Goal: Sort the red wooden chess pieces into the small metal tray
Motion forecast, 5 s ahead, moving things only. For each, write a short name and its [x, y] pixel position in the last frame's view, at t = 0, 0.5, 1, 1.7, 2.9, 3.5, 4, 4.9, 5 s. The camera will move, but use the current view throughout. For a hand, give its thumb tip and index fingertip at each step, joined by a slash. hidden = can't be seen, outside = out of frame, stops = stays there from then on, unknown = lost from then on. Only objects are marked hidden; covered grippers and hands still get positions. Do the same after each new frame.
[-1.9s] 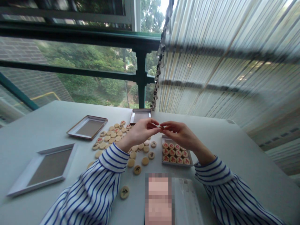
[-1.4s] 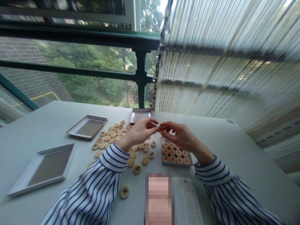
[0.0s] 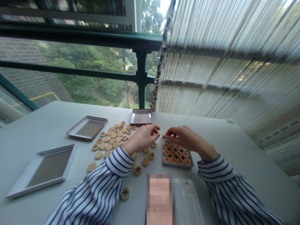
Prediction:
left hand: [160, 134]/[161, 130] [160, 138]/[162, 134] [162, 142]/[164, 137] [162, 144]/[165, 138] stops
right hand: [168, 136]/[166, 136] [168, 137]/[169, 138] [169, 140]/[171, 141] stops

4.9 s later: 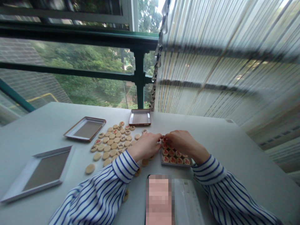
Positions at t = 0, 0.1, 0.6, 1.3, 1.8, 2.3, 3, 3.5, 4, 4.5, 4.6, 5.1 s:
left hand: [162, 144]/[164, 139] [162, 144]/[164, 139] [161, 143]/[163, 138] [154, 135]/[156, 129] [137, 128]/[136, 127] [112, 136]/[111, 135] [106, 136]/[107, 134] [107, 136]/[106, 134] [108, 136]/[109, 134] [110, 137]/[110, 135] [111, 138]/[112, 135] [113, 139]/[113, 136]
right hand: [169, 141]/[168, 141] [169, 141]/[168, 141] [172, 137]/[172, 138] [178, 132]/[176, 131] [179, 123]/[177, 126] [173, 123]/[168, 122] [167, 128]/[163, 123] [166, 128]/[162, 124] [161, 130]/[158, 125] [146, 137]/[142, 133] [150, 133]/[146, 130] [158, 126]/[153, 124]

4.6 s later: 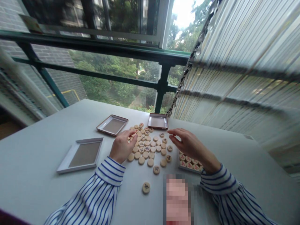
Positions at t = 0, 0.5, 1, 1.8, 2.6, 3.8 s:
right hand: [171, 137]/[167, 133] [178, 132]/[173, 129] [178, 133]/[173, 130] [176, 134]/[171, 132] [164, 127]/[165, 129] [160, 125]/[161, 127]

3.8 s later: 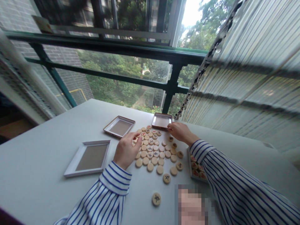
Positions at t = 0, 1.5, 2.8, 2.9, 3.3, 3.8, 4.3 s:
left hand: [141, 138]/[141, 135] [141, 137]/[141, 135] [141, 139]/[140, 137] [140, 139]/[139, 136] [137, 137]/[136, 135] [129, 134]/[129, 132] [127, 134]/[128, 132]
right hand: [169, 129]/[170, 130] [170, 127]/[169, 126] [179, 138]/[174, 135] stops

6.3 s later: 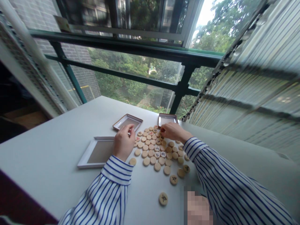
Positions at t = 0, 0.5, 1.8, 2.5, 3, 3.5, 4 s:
round wooden chess piece with red character: [162, 133] [173, 132] [210, 150] [211, 150] [210, 151] stops
left hand: [133, 129]/[135, 126] [144, 133]/[144, 129] [207, 148]/[206, 148] [209, 150]/[206, 147] [208, 150]/[205, 148] [209, 151]/[207, 149] [207, 153]/[205, 151]
right hand: [163, 133]/[163, 132] [174, 135]/[172, 133] [212, 155]/[207, 149] [212, 156]/[209, 150] [210, 157]/[206, 150] [210, 157]/[205, 150] [213, 156]/[208, 152]

